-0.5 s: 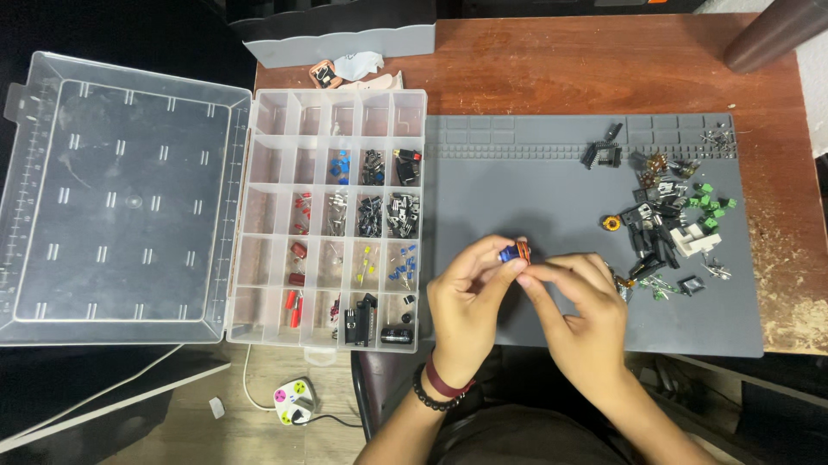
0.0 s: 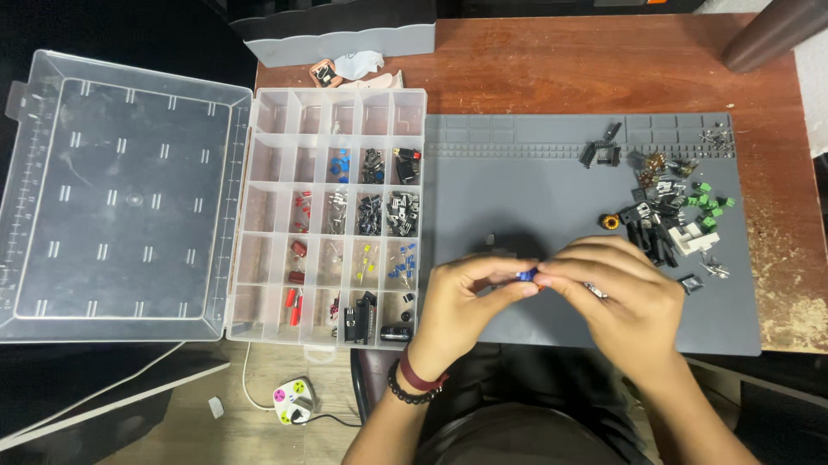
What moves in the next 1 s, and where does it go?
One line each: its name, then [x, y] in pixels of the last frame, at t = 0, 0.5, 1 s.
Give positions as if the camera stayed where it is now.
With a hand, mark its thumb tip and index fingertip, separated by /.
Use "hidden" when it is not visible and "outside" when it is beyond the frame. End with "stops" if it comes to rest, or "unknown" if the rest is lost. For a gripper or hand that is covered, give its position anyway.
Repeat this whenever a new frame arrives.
small blue and orange electronic component: [528, 275] [526, 284] [394, 283]
left hand: [535, 290]/[531, 265] [536, 294]/[533, 259] [401, 293]/[402, 268]
right hand: [545, 276]/[542, 272] [540, 266]/[541, 271] [570, 270]/[560, 238]

